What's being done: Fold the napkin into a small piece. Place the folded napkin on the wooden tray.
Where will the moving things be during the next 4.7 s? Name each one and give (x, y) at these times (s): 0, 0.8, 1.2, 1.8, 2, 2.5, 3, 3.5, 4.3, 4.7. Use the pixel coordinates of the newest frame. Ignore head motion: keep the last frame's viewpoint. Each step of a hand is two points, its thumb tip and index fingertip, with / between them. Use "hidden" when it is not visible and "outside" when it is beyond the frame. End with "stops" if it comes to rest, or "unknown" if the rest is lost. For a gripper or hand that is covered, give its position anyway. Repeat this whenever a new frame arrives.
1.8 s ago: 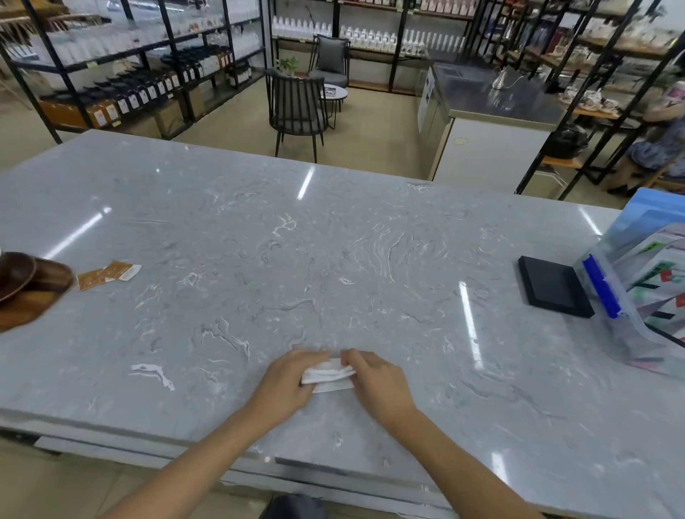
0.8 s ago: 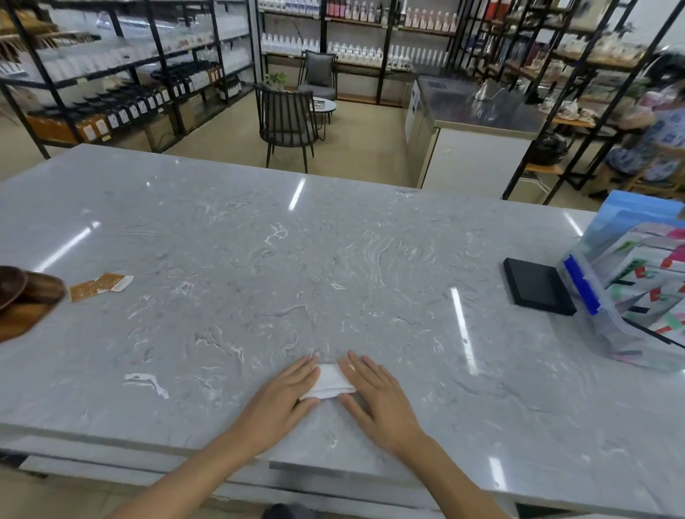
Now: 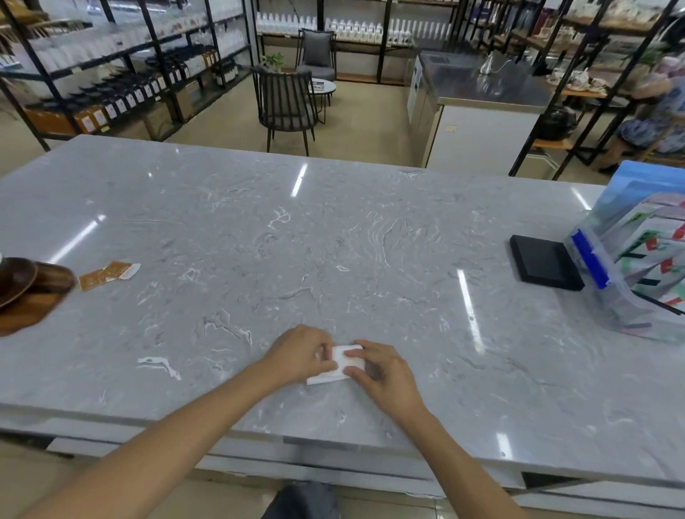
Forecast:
white paper napkin: (338, 363) (308, 338) (171, 343) outside outside outside outside outside outside outside
left hand: (334, 365)/(329, 361) (305, 322)/(306, 305) (151, 337)/(142, 334) outside outside outside outside outside outside outside
right hand: (347, 370)/(349, 346) (314, 343)/(316, 334) (174, 349)/(185, 326) outside outside outside outside outside outside outside

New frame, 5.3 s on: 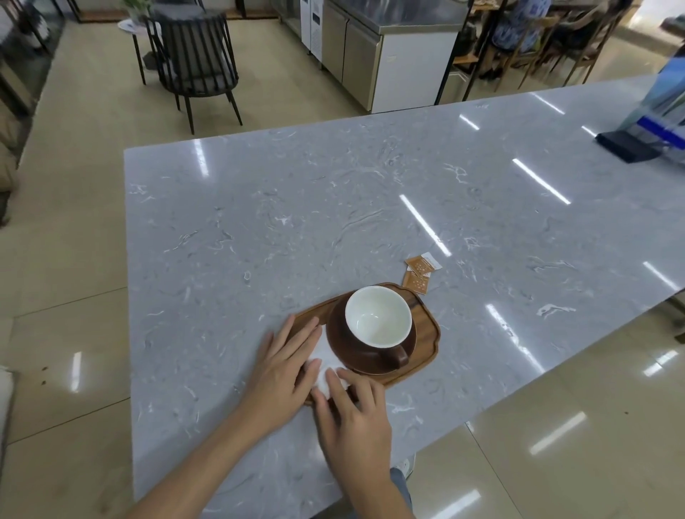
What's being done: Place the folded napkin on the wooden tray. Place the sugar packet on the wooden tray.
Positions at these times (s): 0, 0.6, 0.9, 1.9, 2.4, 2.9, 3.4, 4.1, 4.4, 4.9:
orange and white sugar packet: (424, 263) (424, 263) (424, 263) (422, 263) (428, 247) (406, 231) (408, 240) (466, 259) (465, 274) (447, 312)
orange and white sugar packet: (415, 281) (415, 281) (415, 281) (415, 281) (415, 281) (415, 279) (425, 274) (467, 270) (464, 281) (446, 317)
left hand: (314, 360)/(318, 325) (322, 364)/(317, 322) (321, 322)/(320, 291) (419, 254)/(411, 246) (430, 249)/(424, 248) (408, 229)/(405, 221) (410, 238)/(406, 230) (456, 263)/(450, 247) (470, 284)/(452, 269) (449, 330)/(456, 314)
right hand: (318, 397)/(329, 378) (321, 397)/(327, 376) (388, 346)/(379, 336) (421, 264)/(436, 261) (436, 243)/(440, 235) (416, 277)/(414, 260) (423, 274)/(424, 267) (470, 255)/(459, 233) (466, 269)/(459, 259) (441, 299)/(437, 297)

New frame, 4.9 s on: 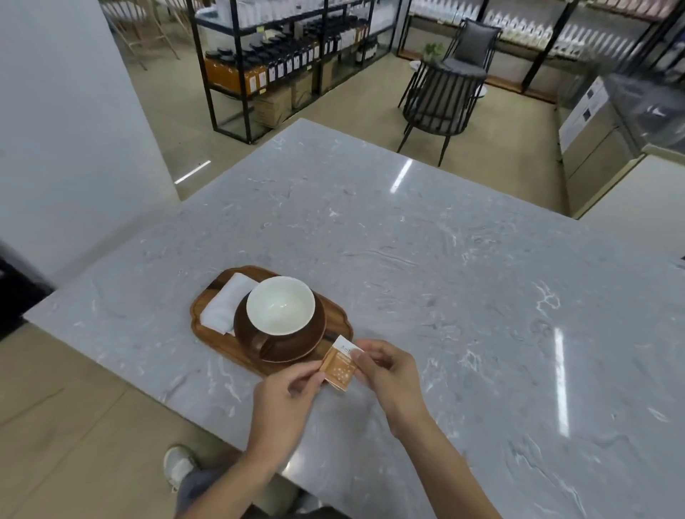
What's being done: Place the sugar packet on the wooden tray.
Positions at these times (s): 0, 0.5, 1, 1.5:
orange and white sugar packet: (341, 363) (328, 352) stops
orange and white sugar packet: (337, 366) (326, 355) stops
left hand: (325, 376)/(332, 362) (306, 393)/(310, 369) (305, 405)/(309, 374) (310, 406)/(312, 372)
right hand: (355, 353)/(351, 346) (343, 339)/(340, 336) stops

